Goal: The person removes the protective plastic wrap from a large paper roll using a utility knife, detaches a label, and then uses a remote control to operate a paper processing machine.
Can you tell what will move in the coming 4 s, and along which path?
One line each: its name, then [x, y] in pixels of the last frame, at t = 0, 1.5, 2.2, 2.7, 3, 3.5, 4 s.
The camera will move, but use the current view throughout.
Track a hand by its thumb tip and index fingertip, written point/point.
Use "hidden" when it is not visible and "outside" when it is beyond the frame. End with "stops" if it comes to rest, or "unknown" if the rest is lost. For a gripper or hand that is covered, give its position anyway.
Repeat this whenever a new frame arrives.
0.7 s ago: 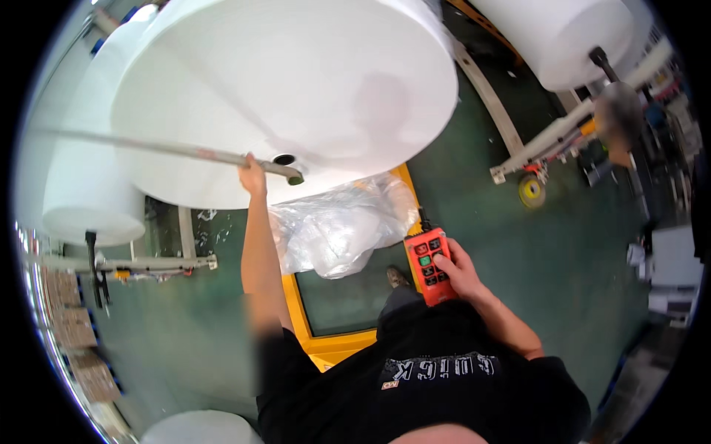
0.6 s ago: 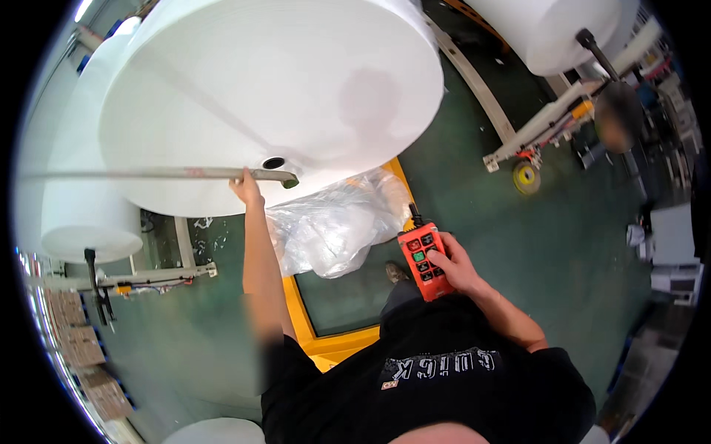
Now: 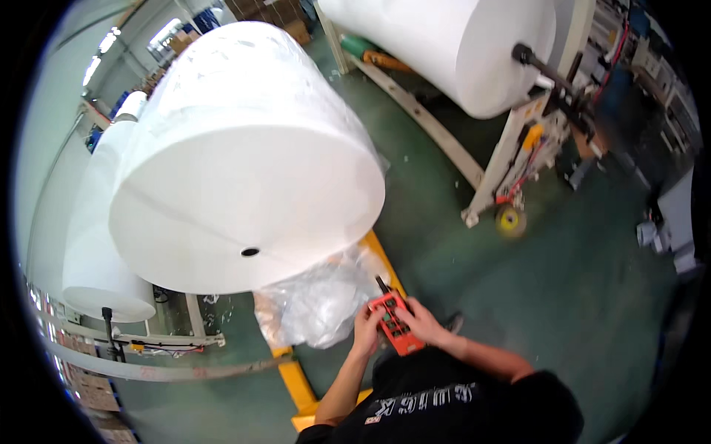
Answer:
red remote control: [397, 323] [589, 205] [506, 171] [496, 177] [499, 177] [498, 168] [497, 176]
left hand: [385, 308]/[385, 300] [599, 215]/[585, 201] [521, 172]/[500, 168] [509, 182]/[487, 178] [515, 179]/[494, 176] [512, 172]/[490, 170] [509, 181]/[490, 173]
right hand: [401, 310]/[401, 303] [598, 210]/[597, 207] [508, 156]/[506, 159] [504, 163]/[503, 165] [507, 168]/[502, 164] [508, 157]/[505, 160] [518, 186]/[515, 189]

